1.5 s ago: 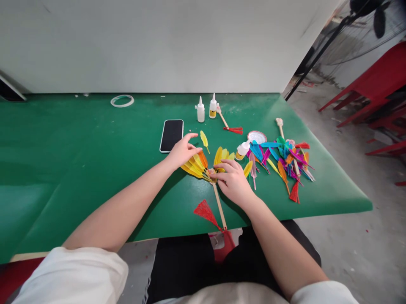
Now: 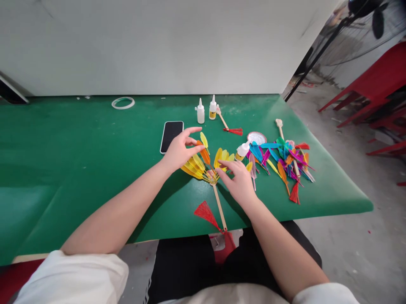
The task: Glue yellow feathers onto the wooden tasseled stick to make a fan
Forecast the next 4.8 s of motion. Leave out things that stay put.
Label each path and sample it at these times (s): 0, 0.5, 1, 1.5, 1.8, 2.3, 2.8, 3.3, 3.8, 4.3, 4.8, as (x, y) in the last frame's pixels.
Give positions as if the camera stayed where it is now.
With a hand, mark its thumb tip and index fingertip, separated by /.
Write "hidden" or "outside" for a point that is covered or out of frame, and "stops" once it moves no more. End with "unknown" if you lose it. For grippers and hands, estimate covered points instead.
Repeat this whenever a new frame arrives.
orange feather: (204, 154) (198, 171) (212, 205) stops
white glue bottle with yellow label: (242, 151) (242, 151) (259, 140) (275, 144) (250, 157) (247, 161) (246, 161) (250, 160) (246, 162) (248, 158) (248, 161)
left hand: (205, 148)/(202, 130) (210, 172)/(215, 168) (216, 194)/(230, 191) (215, 192)/(226, 189) stops
right hand: (218, 170)/(214, 166) (231, 163)/(229, 160) (248, 146)/(251, 141) (281, 136)/(266, 141) (238, 153)/(247, 158) (233, 158)/(243, 162) (234, 157)/(244, 162) (237, 157)/(247, 162) (234, 158)/(244, 163) (236, 153)/(245, 159) (235, 157)/(245, 162)

